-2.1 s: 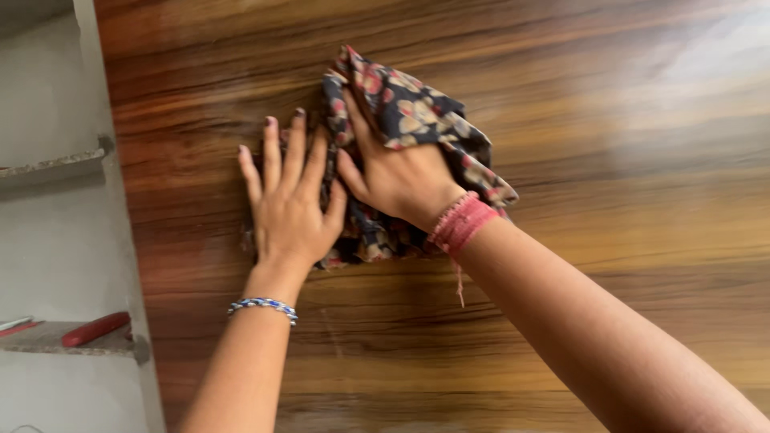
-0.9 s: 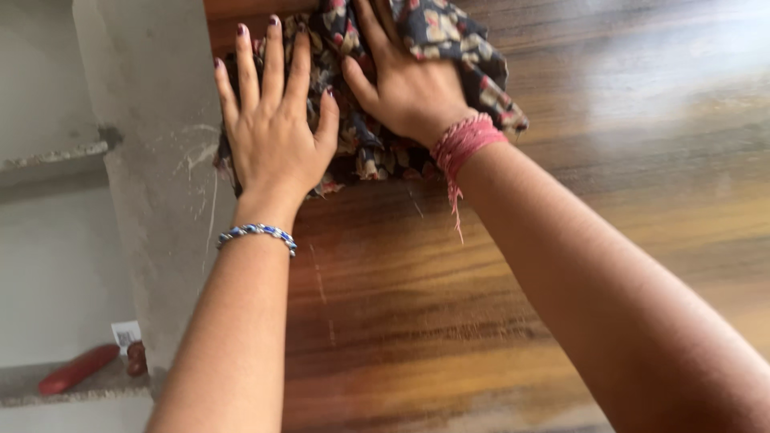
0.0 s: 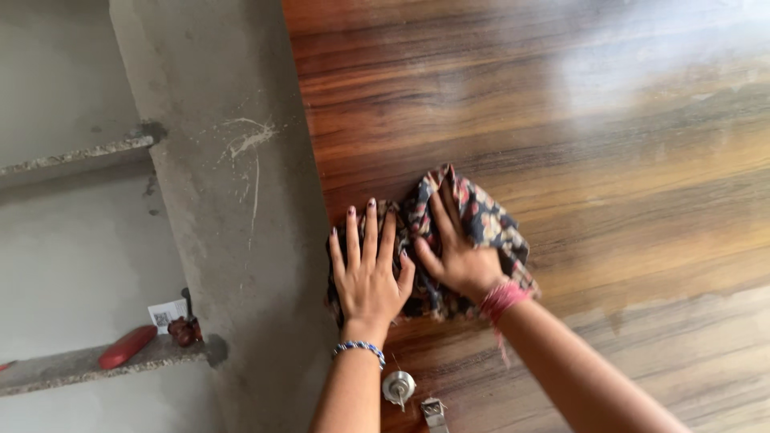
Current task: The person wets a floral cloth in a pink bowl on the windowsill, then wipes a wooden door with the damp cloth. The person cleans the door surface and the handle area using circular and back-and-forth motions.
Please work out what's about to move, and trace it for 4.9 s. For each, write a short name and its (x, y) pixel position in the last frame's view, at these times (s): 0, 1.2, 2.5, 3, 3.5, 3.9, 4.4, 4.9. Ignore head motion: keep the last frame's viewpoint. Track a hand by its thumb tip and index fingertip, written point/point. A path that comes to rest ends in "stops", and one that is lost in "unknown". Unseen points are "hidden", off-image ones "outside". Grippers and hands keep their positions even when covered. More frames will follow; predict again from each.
dark floral cloth: (427, 250) (472, 9) outside outside (483, 40) (470, 116) (449, 172) (467, 256)
left hand: (403, 252)/(389, 208) outside outside outside (462, 18)/outside (450, 97)/(445, 62) (431, 174)/(420, 137) (446, 260)/(436, 222)
right hand: (417, 241)/(437, 182) outside outside outside (492, 27)/outside (479, 103)/(499, 58) (463, 174)/(468, 133) (478, 261)/(485, 219)

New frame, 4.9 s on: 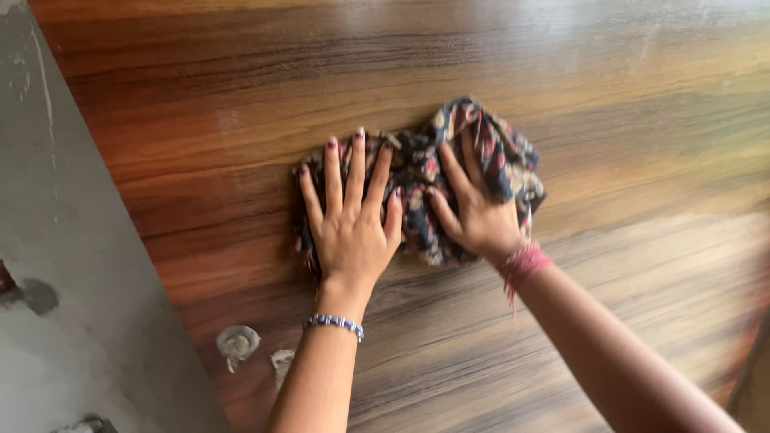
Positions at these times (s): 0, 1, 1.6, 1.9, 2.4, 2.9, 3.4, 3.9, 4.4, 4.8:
dark floral cloth: (421, 190) (432, 215) (370, 300) (367, 291) (372, 288) (336, 310) (317, 315) (289, 258) (289, 323) (292, 360)
left hand: (396, 195)/(387, 144) (387, 226)/(365, 178) (338, 323)/(314, 282) (333, 328)/(309, 294) (327, 341)/(317, 301) (306, 360)/(296, 352) (259, 363)/(249, 352) (238, 352)/(235, 336) (256, 346)/(255, 331) (327, 319)/(320, 304)
right hand: (431, 195)/(446, 141) (409, 238)/(412, 181) (362, 322)/(354, 284) (345, 314)/(335, 270) (360, 293)/(343, 261) (335, 322)/(312, 291) (282, 335)/(275, 282) (259, 263)/(271, 215) (265, 330)/(280, 287) (292, 368)/(284, 361)

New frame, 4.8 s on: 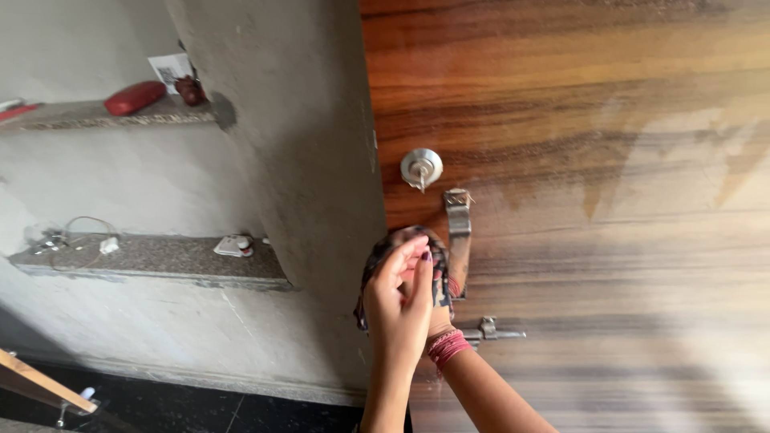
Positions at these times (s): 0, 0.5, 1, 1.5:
dark floral cloth: (403, 271) (455, 352) (440, 291) (426, 301)
left hand: (425, 261)/(423, 240) (450, 257)/(449, 247) (432, 259)/(426, 256) (410, 276)/(413, 272)
right hand: (401, 278)/(397, 269) (472, 348)/(466, 320) (459, 272)/(456, 249) (436, 299)/(442, 265)

